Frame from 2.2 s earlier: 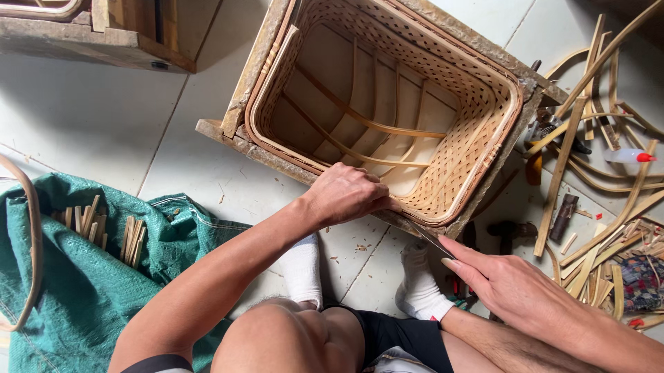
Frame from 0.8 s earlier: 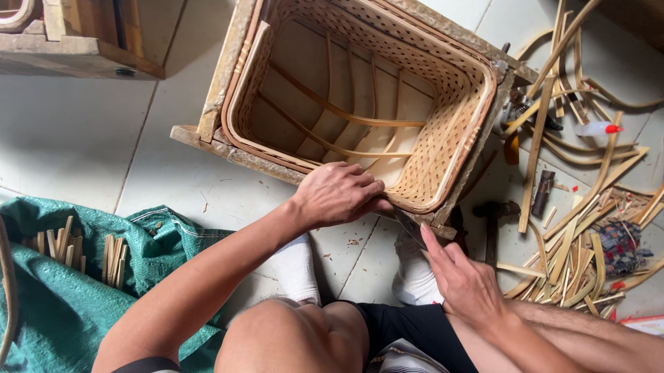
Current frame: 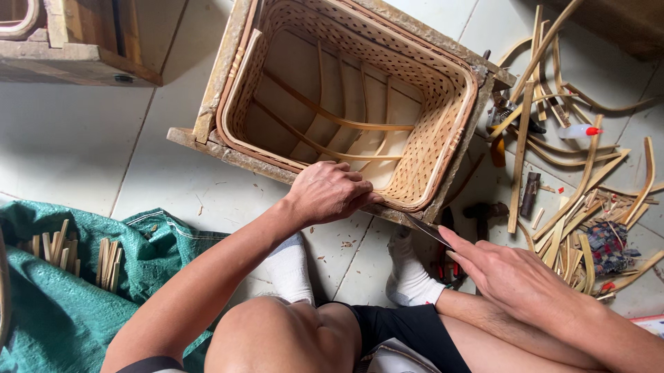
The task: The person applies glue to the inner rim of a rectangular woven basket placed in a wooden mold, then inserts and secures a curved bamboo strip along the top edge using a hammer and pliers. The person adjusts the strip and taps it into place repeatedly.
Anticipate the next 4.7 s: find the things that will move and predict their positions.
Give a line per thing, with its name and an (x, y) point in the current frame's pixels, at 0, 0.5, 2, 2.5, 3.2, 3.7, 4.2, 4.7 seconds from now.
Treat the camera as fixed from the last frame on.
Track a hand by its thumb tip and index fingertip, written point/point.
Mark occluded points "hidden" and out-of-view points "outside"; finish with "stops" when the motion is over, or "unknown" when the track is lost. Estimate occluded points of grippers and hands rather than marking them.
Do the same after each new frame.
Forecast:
woven basket in wooden mold: (348, 106) (348, 106) (348, 106) (348, 106) (340, 96) (344, 89) (355, 81) (343, 67)
long knife: (432, 233) (428, 229) (495, 275) (576, 152) (525, 158) stops
left hand: (378, 198)/(354, 196) (378, 198)/(350, 197) (380, 218)/(377, 188) (378, 219)/(380, 184) (260, 117)/(203, 126) (257, 41)/(192, 19) (262, 39)/(212, 7) (247, 38)/(197, 4)
right hand: (458, 262)/(444, 224) (466, 250)/(445, 218) (475, 251)/(470, 262) (573, 180)/(574, 188) (527, 91)/(536, 70) (461, 160)/(462, 155) (423, 179)/(423, 152) (321, 221)/(302, 192)

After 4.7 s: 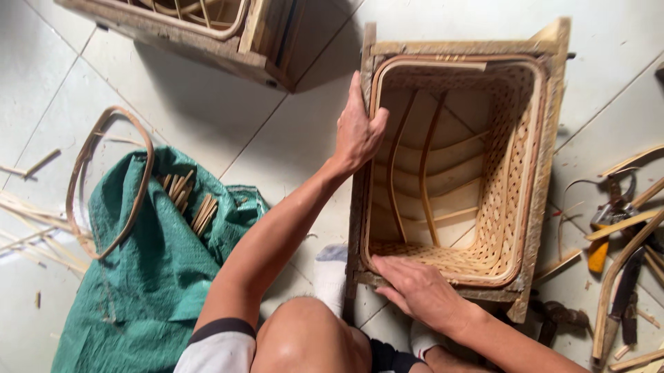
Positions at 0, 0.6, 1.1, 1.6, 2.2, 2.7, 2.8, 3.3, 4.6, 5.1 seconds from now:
woven basket in wooden mold: (456, 171) (451, 179) (450, 184) (448, 184) (448, 181) (431, 175) (427, 172) (433, 173) (446, 183) (445, 183)
pruning shears with orange and black handles: (616, 212) (616, 212) (616, 212) (616, 212) (616, 212) (616, 212) (616, 212) (593, 219) (464, 144) (463, 132)
left hand: (380, 109)/(351, 70) (388, 88)/(364, 57) (437, 86)/(457, 57) (448, 81)/(465, 66) (439, 75)/(465, 61) (442, 80)/(463, 68) (442, 79)/(461, 68) (434, 77)/(455, 62) (443, 86)/(455, 66) (439, 85)/(457, 63)
right hand: (380, 287)/(374, 254) (486, 78)/(489, 63) (489, 75)/(493, 64) (525, 91)/(559, 68) (530, 84)/(552, 75) outside outside (564, 233)/(624, 214) (445, 165)/(450, 168) (440, 157)/(447, 156)

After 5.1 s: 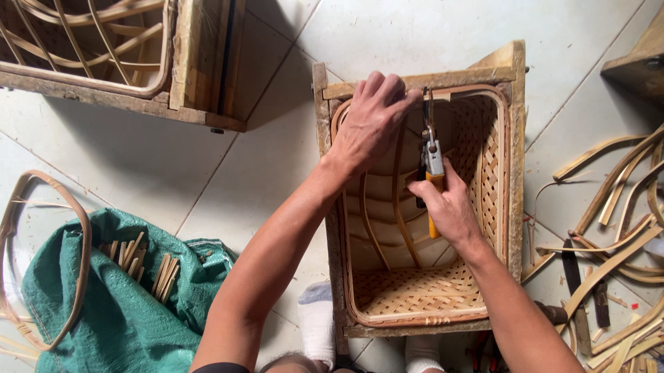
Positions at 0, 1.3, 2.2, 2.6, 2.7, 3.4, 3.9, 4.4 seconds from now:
woven basket in wooden mold: (420, 205) (420, 209) (418, 202) (423, 199) (422, 200) (423, 200) (418, 208) (413, 219)
pruning shears with orange and black handles: (433, 155) (562, 137) (536, 144) stops
left hand: (401, 111)/(417, 88) (395, 106)/(436, 84) (413, 115)/(413, 97) (416, 121)/(426, 107) (415, 121)/(427, 108) (422, 118)/(423, 104) (420, 124)/(410, 117) (398, 139)/(389, 131)
right hand: (413, 186)/(419, 179) (536, 154)/(563, 151) (423, 97)/(425, 110) (430, 104)/(434, 102) (431, 104)/(435, 103) (438, 93)/(438, 91) (470, 110)/(455, 110) (461, 87)/(451, 84)

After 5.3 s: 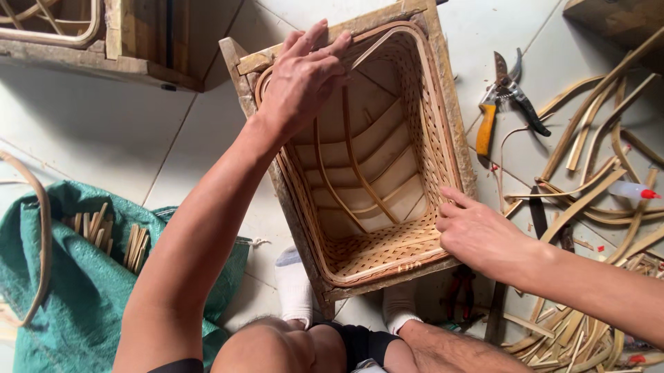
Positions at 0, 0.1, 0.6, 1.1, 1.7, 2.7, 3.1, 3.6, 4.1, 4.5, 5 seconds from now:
woven basket in wooden mold: (361, 157) (361, 155) (364, 156) (369, 146) (366, 153) (364, 146) (365, 145) (361, 151) (346, 156) (349, 155) (368, 148)
ball-peen hammer: (497, 311) (497, 311) (497, 311) (497, 311) hidden (458, 315) (434, 289) (428, 298) (517, 243) (452, 222) (415, 236)
left hand: (344, 77)/(337, 74) (346, 79)/(337, 75) (346, 84)/(333, 78) (341, 63)/(333, 61) (341, 77)/(336, 73) (343, 67)/(340, 63) (344, 69)/(336, 62) (346, 65)/(342, 58) (336, 72)/(328, 70) (335, 75)/(326, 74) (347, 66)/(334, 63)
right hand: (465, 242)/(454, 241) (461, 239)/(459, 239) (449, 256)/(453, 249) (342, 275)/(340, 267) (475, 233)/(470, 226) (475, 314)/(477, 289) (455, 303)/(444, 273) (449, 306)/(442, 274) (520, 277)/(528, 254) (481, 251)/(476, 220) (433, 260)/(430, 230)

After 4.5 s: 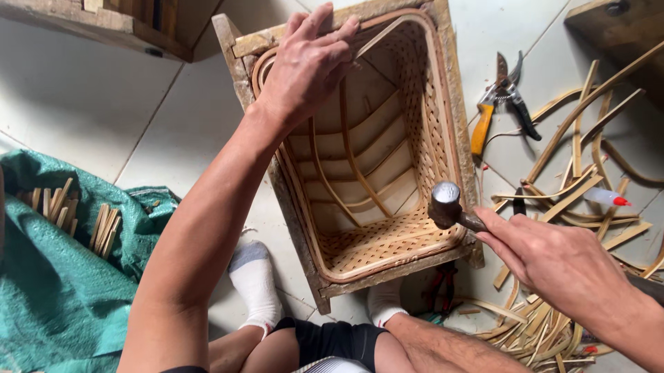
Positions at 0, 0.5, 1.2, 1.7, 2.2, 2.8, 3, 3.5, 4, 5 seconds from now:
woven basket in wooden mold: (359, 147) (377, 142) (372, 140) (361, 145) (361, 150) (358, 156) (359, 155) (354, 151) (353, 142) (365, 147)
ball-peen hammer: (465, 216) (427, 229) (379, 249) (467, 210) (589, 247) (487, 267) (490, 256) stops
left hand: (351, 64)/(341, 63) (362, 57)/(350, 52) (352, 57)/(348, 49) (346, 65)/(342, 63) (343, 58)/(338, 57) (332, 63)/(330, 59) (331, 64)/(327, 64) (319, 74)/(328, 58) (325, 66)/(328, 56) (326, 78)/(329, 67)
right hand: (488, 246)/(482, 216) (441, 254)/(437, 226) (404, 266)/(397, 237) (485, 241)/(474, 205) (565, 264)/(558, 270) (473, 247)/(486, 254) (477, 246)/(486, 247) (267, 99)/(285, 87) (254, 85)/(281, 49) (278, 163)/(271, 154)

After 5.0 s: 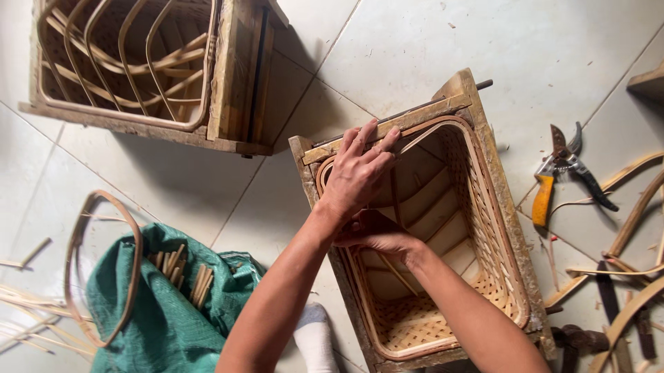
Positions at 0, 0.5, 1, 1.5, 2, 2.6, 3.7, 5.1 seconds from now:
long curved bamboo strip: (635, 216) (635, 216) (635, 216) (635, 216) (635, 216) (635, 216) (635, 216) (501, 250)
left hand: (383, 168)/(386, 160) (381, 162)/(385, 158) (379, 162)/(379, 161) (383, 162)/(382, 150) (383, 165)/(394, 138) (377, 156)/(392, 136) (375, 156)/(381, 138) (390, 163)/(397, 148)
right hand: (339, 244)/(334, 231) (342, 246)/(329, 233) (344, 246)/(330, 236) (461, 207)/(431, 199) (499, 204)/(466, 190) (492, 211)/(459, 198) outside (472, 164)/(468, 135)

